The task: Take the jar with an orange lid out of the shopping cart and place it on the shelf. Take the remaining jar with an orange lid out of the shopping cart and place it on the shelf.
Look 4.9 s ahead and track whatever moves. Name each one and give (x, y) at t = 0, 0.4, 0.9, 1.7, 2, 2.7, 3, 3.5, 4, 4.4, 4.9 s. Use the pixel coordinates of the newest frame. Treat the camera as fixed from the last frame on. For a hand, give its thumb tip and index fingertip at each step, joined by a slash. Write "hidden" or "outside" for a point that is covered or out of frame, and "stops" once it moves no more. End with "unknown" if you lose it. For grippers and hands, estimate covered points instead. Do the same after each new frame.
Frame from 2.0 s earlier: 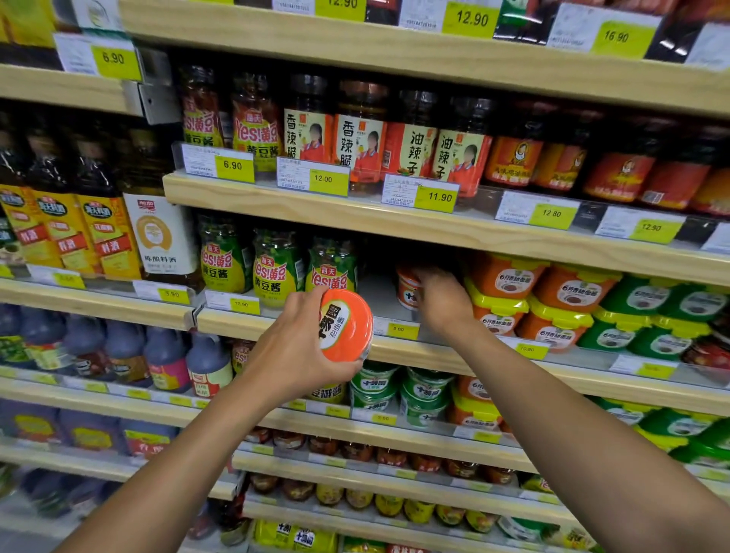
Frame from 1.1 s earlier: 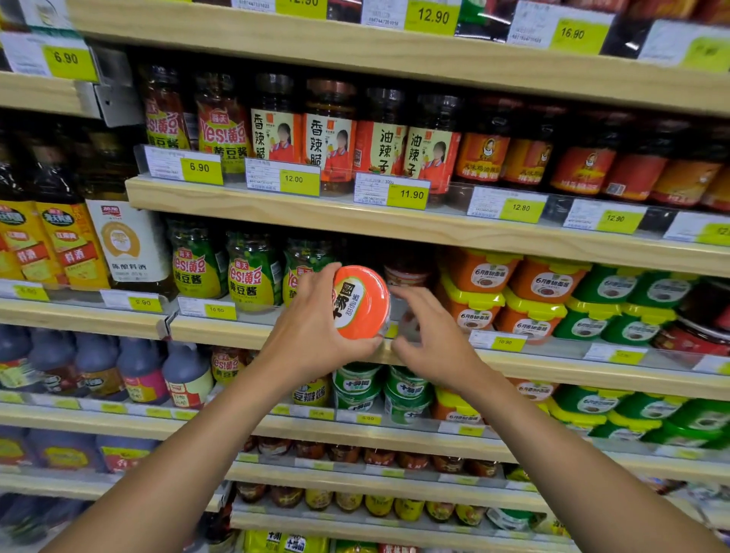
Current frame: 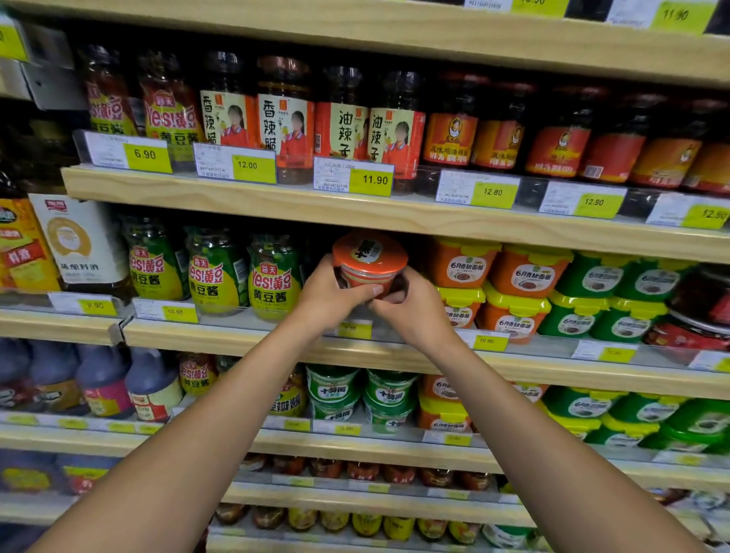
orange-lidded jar: (370, 262) (382, 250) (388, 247) (391, 249) (393, 250) (389, 252) (389, 252) (389, 252) hidden hidden hidden
left hand: (380, 291)/(352, 260) (393, 263)/(370, 241) (406, 254)/(377, 232) (404, 282)/(390, 256) (408, 275)/(384, 251) (384, 305)/(367, 267) (401, 340)/(378, 286) (661, 480)/(625, 406) outside outside outside
right hand: (365, 304)/(382, 281) (386, 315)/(392, 290) (390, 316)/(395, 289) (391, 319)/(394, 293) (393, 321)/(393, 294) (397, 329)/(395, 304) (429, 348)/(428, 319) (713, 499)/(716, 450) outside outside outside

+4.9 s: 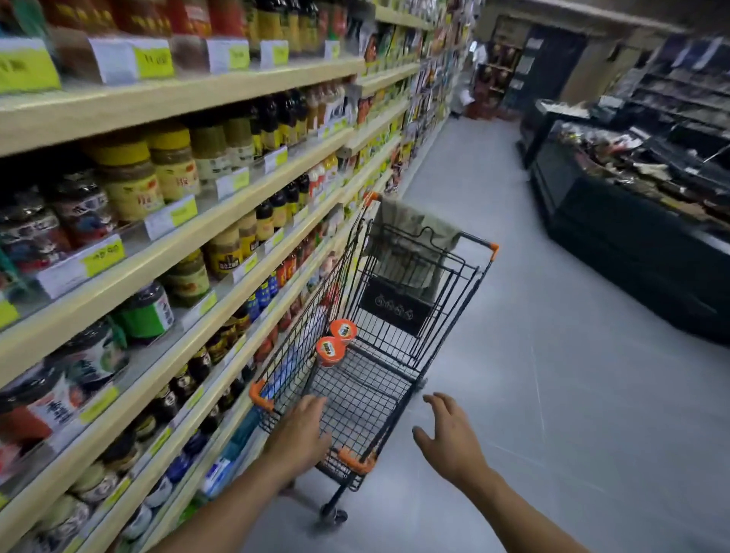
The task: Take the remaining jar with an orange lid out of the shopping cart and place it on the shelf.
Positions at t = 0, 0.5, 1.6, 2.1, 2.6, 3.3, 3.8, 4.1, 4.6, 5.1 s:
orange-lidded jar: (342, 331) (342, 331) (342, 331) (343, 332) (345, 334) (371, 314) (402, 259) (407, 233) (351, 301) hidden
orange-lidded jar: (330, 350) (330, 350) (330, 350) (331, 350) (333, 348) (333, 331) (327, 298) (322, 294) outside hidden
left hand: (332, 427)/(327, 392) (337, 377)/(329, 352) (334, 369)/(314, 355) (344, 356)/(322, 346) (347, 353)/(323, 345) (349, 336)/(320, 328) (353, 310)/(305, 290) (361, 305)/(293, 289) outside unknown
right hand: (415, 425)/(426, 393) (387, 358)/(391, 340) (350, 344)/(352, 335) (340, 344)/(347, 330) (343, 344)/(348, 338) (360, 322)/(372, 317) (395, 275)/(397, 258) (407, 260)/(401, 230) (384, 364)/(340, 300) unknown

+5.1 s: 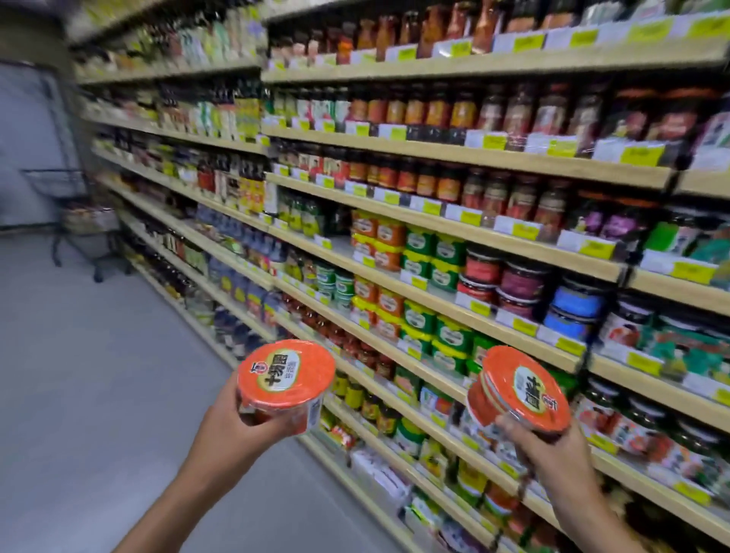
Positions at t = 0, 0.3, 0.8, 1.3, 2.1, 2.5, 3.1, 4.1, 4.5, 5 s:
orange-lidded jar: (520, 393) (387, 332) (329, 277) (328, 237) (328, 226) (329, 217) (333, 226) (332, 227) (327, 224) (324, 226)
orange-lidded jar: (286, 381) (182, 338) (202, 277) (252, 232) (283, 217) (283, 218) (282, 220) (288, 223) (294, 221) (322, 214)
left hand: (304, 425)/(278, 366) (185, 366)/(181, 329) (206, 289)/(197, 268) (256, 239)/(247, 225) (276, 220)/(283, 212) (273, 219)/(284, 213) (271, 221)/(282, 214) (279, 226)/(286, 215) (286, 225)/(293, 214) (310, 215)/(320, 206)
right hand: (490, 422)/(515, 394) (361, 350)/(393, 337) (311, 287)/(334, 287) (312, 243)/(336, 244) (316, 232)/(338, 230) (319, 221)/(339, 223) (324, 232)/(338, 238) (325, 230)/(343, 238) (321, 231)/(332, 236) (319, 223)/(324, 216)

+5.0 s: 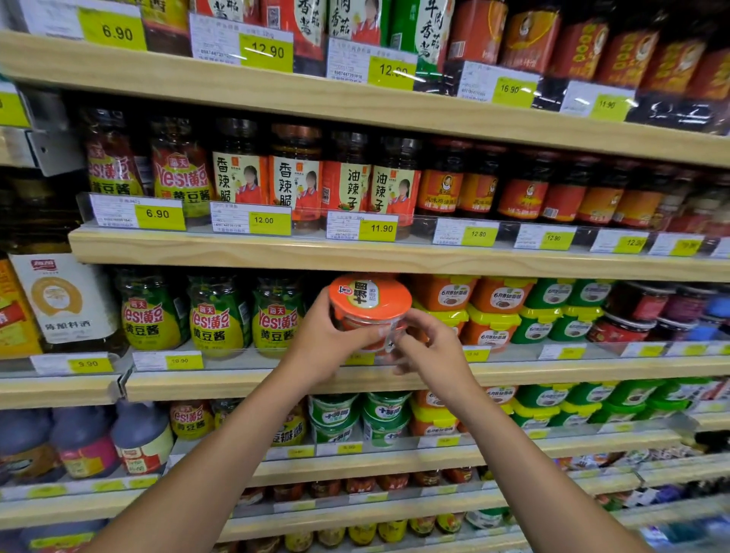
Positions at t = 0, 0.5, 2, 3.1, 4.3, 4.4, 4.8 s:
orange-lidded jar: (370, 306) (381, 295) (384, 303) (387, 301) (382, 300) stops
left hand: (389, 331)/(357, 289) (385, 307)/(369, 291) (397, 335)/(359, 288) (397, 342)/(368, 287) (335, 277)/(363, 282) (340, 277)/(367, 281) (339, 272)/(369, 280)
right hand: (393, 333)/(390, 311) (388, 309)/(397, 284) (369, 299)/(400, 287) (379, 304)/(398, 289) (420, 281)/(392, 279) (414, 279)/(388, 278) (411, 278)/(385, 278)

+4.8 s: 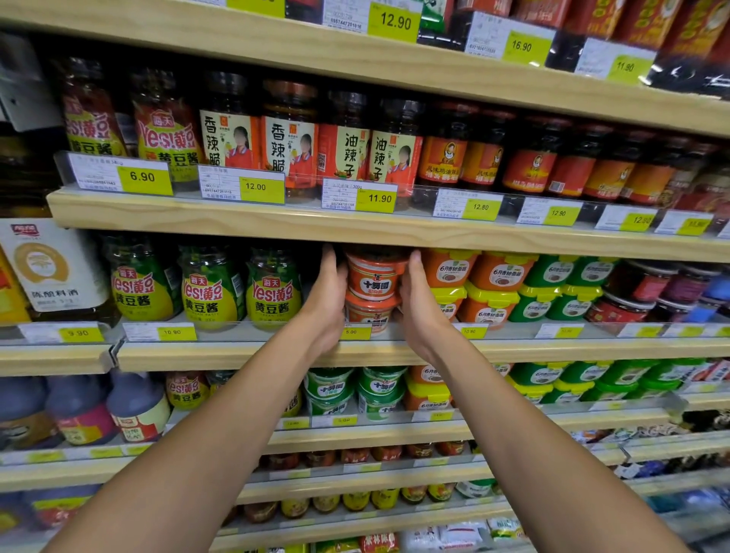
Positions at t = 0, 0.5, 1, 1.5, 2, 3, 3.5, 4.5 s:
left hand: (335, 245)/(366, 254) (343, 259)/(373, 270) (413, 295)/(432, 296) (454, 308)/(451, 276) (454, 308)/(448, 273) (445, 293)/(436, 271) (442, 293)/(431, 263) (456, 304)/(446, 275)
right hand: (409, 253)/(382, 253) (428, 261)/(405, 261) (505, 278)/(472, 279) (483, 278)/(471, 278) (477, 283)/(465, 275) (487, 278)/(460, 286) (487, 258)/(452, 265) (486, 269)/(450, 274)

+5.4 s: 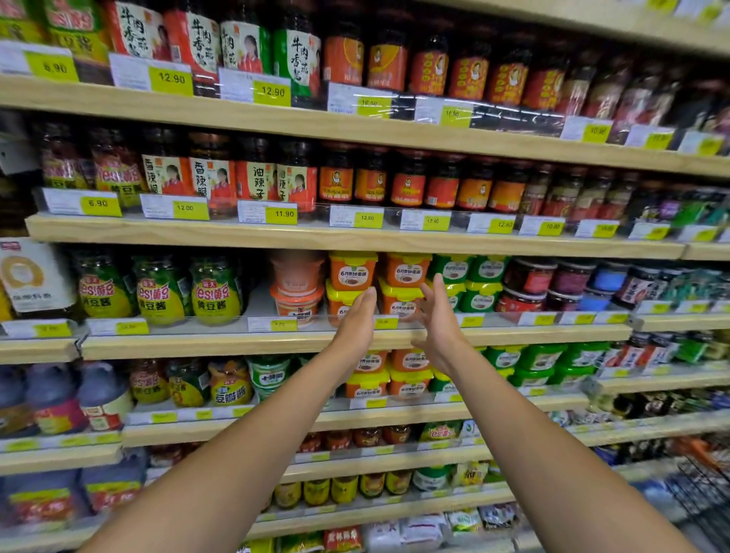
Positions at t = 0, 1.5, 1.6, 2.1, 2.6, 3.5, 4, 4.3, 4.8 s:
left hand: (371, 285)/(370, 287) (393, 267)/(410, 276) (392, 267)/(408, 275) (398, 265)/(399, 270) (389, 278)/(395, 281) (440, 265)/(436, 279) (448, 291)/(438, 274) (445, 296)/(440, 273) (454, 299)/(454, 276)
right hand: (437, 271)/(422, 280) (429, 263)/(406, 274) (427, 264)/(404, 275) (424, 266)/(402, 274) (435, 272)/(415, 277) (480, 263)/(464, 271) (474, 262)/(456, 269) (474, 264)/(457, 270) (476, 268)/(458, 273)

